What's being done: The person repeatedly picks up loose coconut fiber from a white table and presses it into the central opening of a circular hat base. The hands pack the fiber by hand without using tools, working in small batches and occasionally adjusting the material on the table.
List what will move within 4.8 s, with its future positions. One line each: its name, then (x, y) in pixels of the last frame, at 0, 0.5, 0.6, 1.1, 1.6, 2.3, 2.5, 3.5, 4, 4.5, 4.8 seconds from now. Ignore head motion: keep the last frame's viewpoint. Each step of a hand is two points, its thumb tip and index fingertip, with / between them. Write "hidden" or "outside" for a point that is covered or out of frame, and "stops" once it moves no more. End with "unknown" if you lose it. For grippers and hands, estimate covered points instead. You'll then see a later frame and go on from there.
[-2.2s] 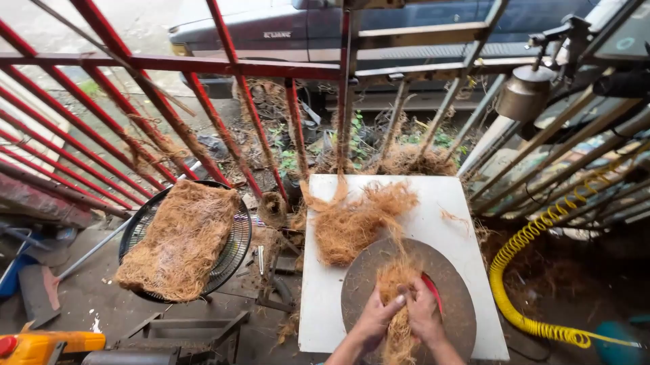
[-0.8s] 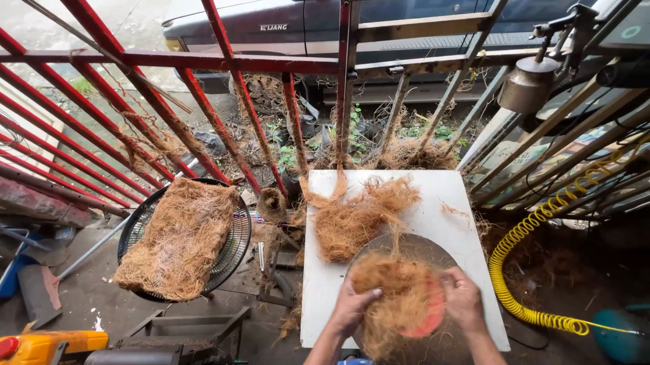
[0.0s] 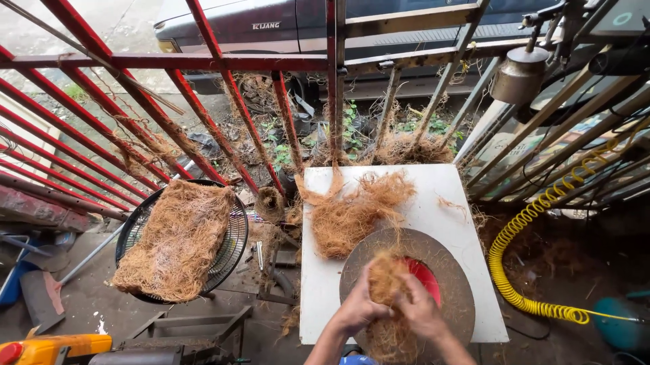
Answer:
small clump of coconut fiber: (389, 296) (390, 301) (394, 306) (386, 296) (401, 286) (403, 294) (398, 298) (405, 289) (393, 296) (400, 287) (404, 289)
left hand: (389, 315)/(381, 256) (390, 299)/(380, 262) (404, 301)/(403, 285) (383, 286)/(380, 268) (366, 274)/(364, 260) (385, 278)/(376, 260) (401, 279)/(391, 267) (375, 281)/(364, 263) (393, 280)/(390, 268) (376, 268)/(369, 255) (408, 280)/(402, 267)
right hand: (396, 290)/(391, 275) (419, 280)/(418, 281) (403, 289)/(402, 291) (398, 287)/(397, 268) (448, 265)/(444, 257) (443, 263)/(446, 259) (397, 284)/(398, 271) (456, 259)/(456, 248) (401, 289)/(394, 286) (434, 280)/(430, 267) (409, 284)/(407, 277)

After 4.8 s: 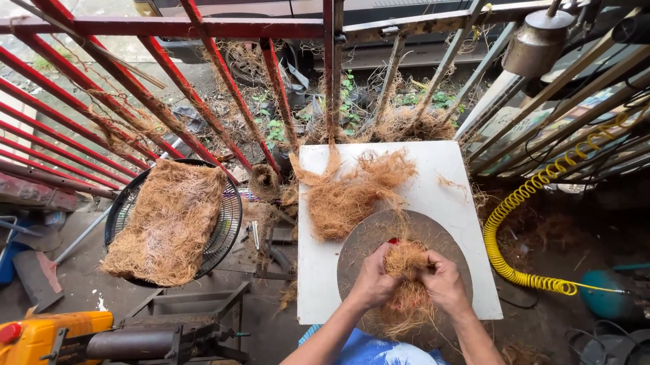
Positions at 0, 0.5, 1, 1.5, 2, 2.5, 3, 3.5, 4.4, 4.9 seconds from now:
small clump of coconut fiber: (406, 278) (407, 279) (415, 288) (415, 284) (414, 280) (420, 283) (406, 281) (412, 271) (407, 282) (402, 285)
left hand: (412, 271)/(405, 256) (407, 269)/(398, 255) (412, 274)/(403, 264) (408, 280)/(401, 266) (412, 282)/(402, 261) (417, 281)/(407, 260) (407, 271)/(401, 257) (408, 260)/(408, 260) (408, 265)/(412, 267) (404, 267)/(405, 272)
right hand: (411, 271)/(409, 264) (419, 267)/(416, 258) (439, 271)/(437, 251) (425, 257)/(426, 242) (430, 269)/(422, 260) (427, 260)/(424, 258) (410, 262)/(413, 260) (419, 259)/(421, 241) (408, 269)/(408, 256) (403, 275)/(405, 273)

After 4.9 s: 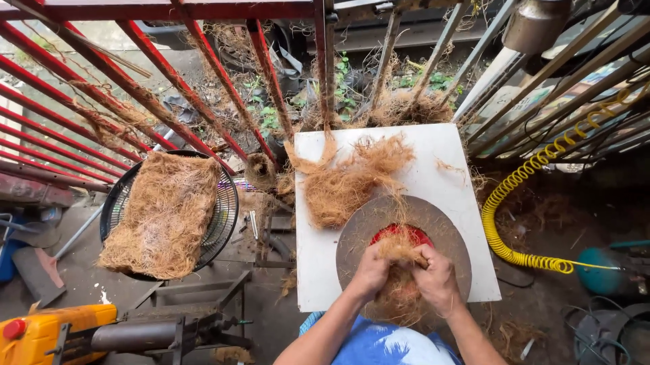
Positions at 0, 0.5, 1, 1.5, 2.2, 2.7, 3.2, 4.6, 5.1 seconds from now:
small clump of coconut fiber: (400, 272) (403, 262) (400, 260) (404, 256) (404, 265) (406, 266) (419, 240) (413, 265) (407, 264)
left hand: (402, 254)/(403, 258) (398, 237)/(400, 244) (405, 239)/(406, 239) (413, 258)/(409, 235) (392, 259)/(380, 237) (388, 256)/(382, 249) (406, 255)/(391, 224) (400, 266)/(394, 254) (412, 275)/(400, 240)
right hand: (402, 261)/(404, 259) (405, 258)/(417, 240) (399, 258)/(402, 243) (411, 249)/(403, 236) (451, 228)/(450, 222) (470, 220)/(453, 210) (430, 226)/(437, 215) (441, 244)/(435, 246) (412, 254)/(405, 246)

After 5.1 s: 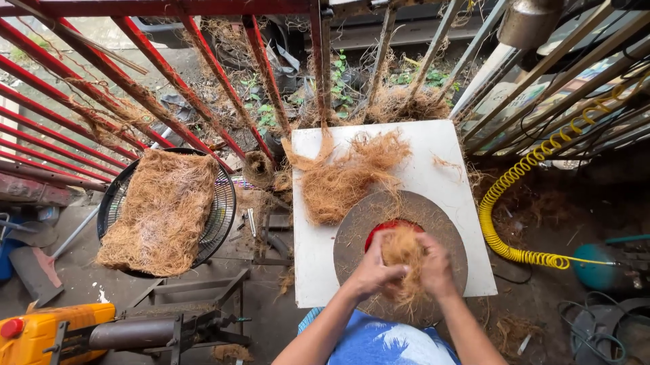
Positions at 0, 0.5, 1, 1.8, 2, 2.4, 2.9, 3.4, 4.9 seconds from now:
small clump of coconut fiber: (404, 260) (395, 256) (411, 258) (414, 263) (413, 251) (415, 257) (419, 255) (408, 247) (416, 246)
left hand: (409, 269)/(397, 235) (394, 275)/(378, 229) (366, 252)/(361, 253) (392, 253)/(389, 240) (362, 240)/(358, 233) (374, 243)/(367, 235) (369, 246)/(362, 238) (392, 262)/(386, 239) (386, 236)/(378, 226)
right hand: (410, 250)/(402, 242) (405, 252)/(409, 226) (479, 225)/(476, 222) (432, 238)/(434, 231) (479, 228)/(478, 221) (422, 257)/(427, 239) (454, 252)/(451, 238) (433, 246)/(426, 237) (458, 223)/(451, 231)

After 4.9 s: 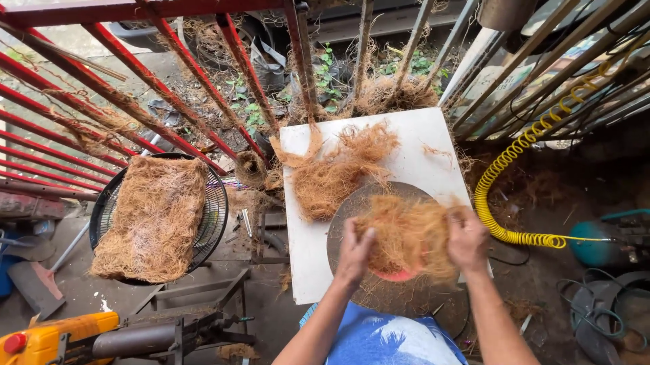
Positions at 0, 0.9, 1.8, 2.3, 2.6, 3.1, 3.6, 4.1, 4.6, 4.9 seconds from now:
small clump of coconut fiber: (406, 235) (396, 231) (388, 241) (388, 250) (381, 230) (385, 234) (387, 229) (397, 208) (460, 207) (398, 218)
left hand: (375, 227)/(369, 218) (376, 219)/(353, 201) (363, 232)/(357, 219) (379, 246)/(381, 220) (379, 225)/(372, 210) (392, 226)/(383, 215) (343, 216)/(339, 209) (352, 220)/(351, 219) (350, 217)/(348, 210) (397, 233)/(405, 222)
right hand: (448, 210)/(441, 218) (420, 218)/(419, 194) (411, 228)/(414, 235) (398, 237)/(400, 244) (393, 247)/(396, 211) (392, 233)/(387, 227) (447, 217)/(445, 229) (413, 219)/(415, 204) (457, 204)/(463, 186) (393, 236)/(393, 220)

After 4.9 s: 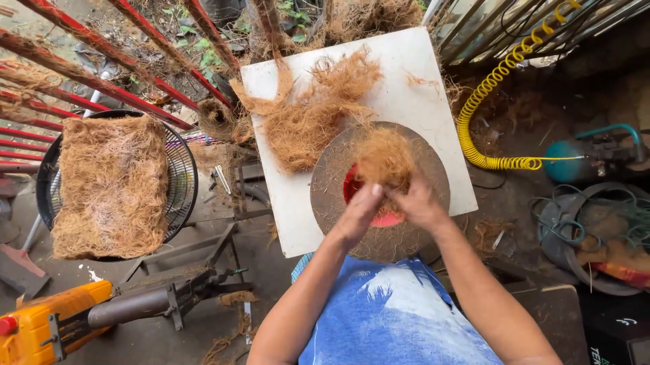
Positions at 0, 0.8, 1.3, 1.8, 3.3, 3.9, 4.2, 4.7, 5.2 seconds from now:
small clump of coconut fiber: (385, 164) (402, 179) (448, 238) (422, 230) (406, 118) stops
round hat mold with red center: (380, 192) (380, 192) (380, 192) (425, 189) (359, 205) stops
large matted wad of coconut fiber: (300, 134) (300, 134) (300, 134) (300, 134) (300, 130) (306, 114) (299, 117) (292, 145) (312, 123)
loose wispy tuft of coconut fiber: (346, 75) (346, 75) (346, 75) (346, 75) (337, 78) (357, 49) (372, 56) (370, 52) (370, 52)
left hand: (386, 184)/(393, 168) (402, 192)/(385, 166) (354, 212)/(334, 191) (364, 204)/(356, 190) (291, 157)/(267, 157) (300, 130)/(278, 131) (282, 130)/(274, 131) (264, 158)/(251, 153) (294, 112)/(284, 113)
right hand: (381, 185)/(380, 167) (427, 199)/(428, 180) (434, 247)/(444, 218) (408, 242)/(423, 206) (354, 74)/(351, 69) (381, 43)/(381, 36) (408, 64)/(398, 58) (397, 48)/(416, 13) (334, 108)/(331, 104)

